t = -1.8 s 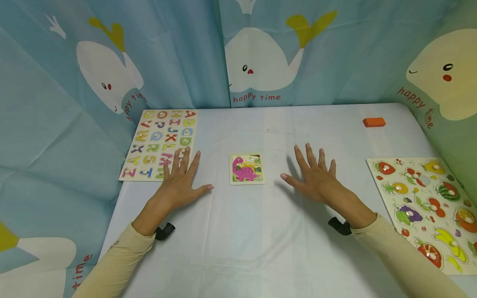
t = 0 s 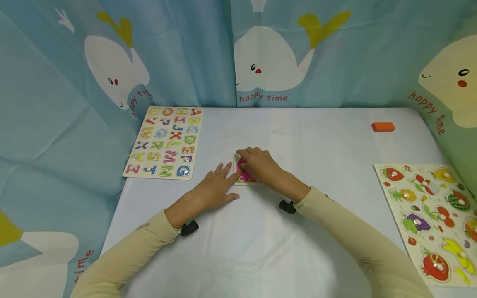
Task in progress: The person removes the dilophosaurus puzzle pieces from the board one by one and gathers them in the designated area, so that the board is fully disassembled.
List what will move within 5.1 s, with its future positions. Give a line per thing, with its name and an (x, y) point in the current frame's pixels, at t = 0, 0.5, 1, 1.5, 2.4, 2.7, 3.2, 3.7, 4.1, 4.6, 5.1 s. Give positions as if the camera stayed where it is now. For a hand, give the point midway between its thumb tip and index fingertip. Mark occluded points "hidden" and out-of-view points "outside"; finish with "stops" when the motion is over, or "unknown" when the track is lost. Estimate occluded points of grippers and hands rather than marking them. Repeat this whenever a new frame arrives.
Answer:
pink and white dinosaur head puzzle piece: (242, 161) (242, 161) (242, 161) (241, 161) hidden hidden (240, 162) (240, 162) (241, 160) (242, 156) (254, 153)
right hand: (248, 161) (248, 160) (248, 161) (247, 161) (247, 164) (246, 164) (246, 163) (245, 163) (247, 161) (249, 160) (268, 152)

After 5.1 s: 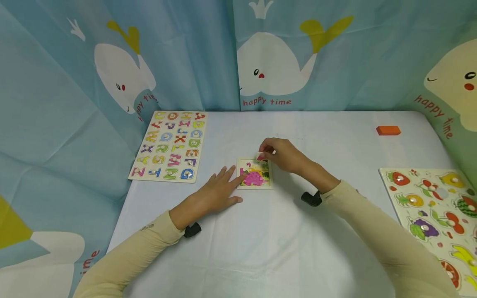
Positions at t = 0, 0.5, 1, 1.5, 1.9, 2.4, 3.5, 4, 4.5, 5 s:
pink and white dinosaur head puzzle piece: (257, 156) (294, 159) (297, 162) stops
mostly white puzzle piece with pink tab: (253, 164) (253, 164) (253, 164) (253, 164) (253, 164) (253, 164) (251, 163) (252, 164) (252, 163) (271, 149)
right hand: (271, 155) (304, 156) (306, 157) (287, 153) (264, 160) (260, 164) (261, 164) (260, 166) (259, 165) (284, 149)

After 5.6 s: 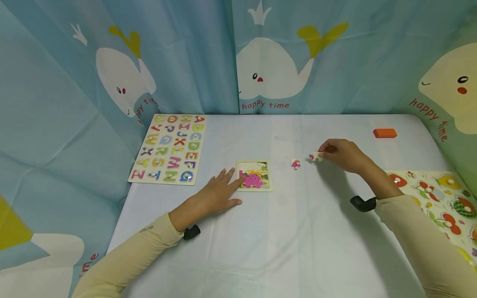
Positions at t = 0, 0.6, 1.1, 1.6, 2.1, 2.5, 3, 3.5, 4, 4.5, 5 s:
green foliage corner puzzle piece: (262, 166) (262, 166) (262, 166) (262, 166) (262, 166) (262, 165) (261, 165) (261, 165) (263, 162) (303, 152) (336, 165)
right hand: (328, 155) (329, 160) (319, 157) (274, 163) (270, 167) (270, 168) (269, 168) (270, 167) (275, 159) (313, 150) (349, 161)

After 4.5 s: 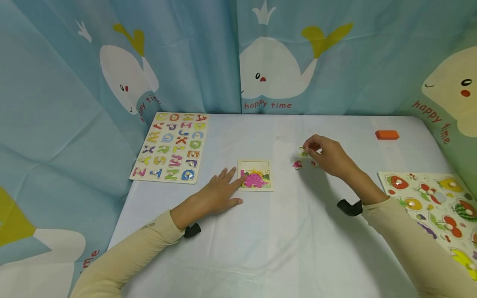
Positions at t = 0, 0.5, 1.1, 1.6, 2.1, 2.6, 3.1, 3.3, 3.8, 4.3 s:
green foliage corner puzzle piece: (305, 152) (338, 166) stops
right hand: (315, 150) (351, 162) (346, 161) (290, 162) (257, 174) stops

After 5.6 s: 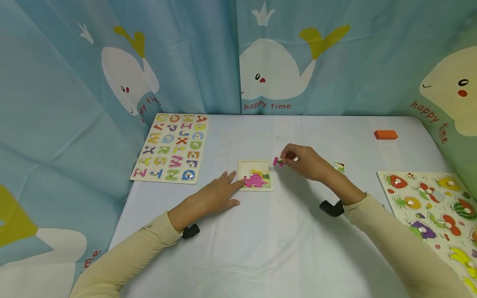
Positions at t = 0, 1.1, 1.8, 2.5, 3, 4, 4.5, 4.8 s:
pink and green dinosaur neck puzzle piece: (279, 161) (297, 177) stops
pink and yellow dinosaur back puzzle piece: (255, 175) (255, 175) (255, 175) (255, 173) (256, 172) (267, 169) (314, 167) (319, 178)
right hand: (292, 162) (308, 176) (274, 168) (264, 173) (263, 174) (280, 164) (323, 165) (330, 174)

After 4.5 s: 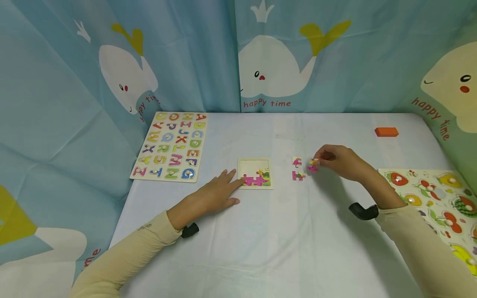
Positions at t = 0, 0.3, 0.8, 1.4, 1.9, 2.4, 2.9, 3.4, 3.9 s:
pink and yellow dinosaur back puzzle piece: (314, 165) (319, 176) stops
right hand: (323, 163) (330, 172) (329, 173) (300, 168) (274, 172) (273, 173) (272, 173) (273, 176) (280, 170)

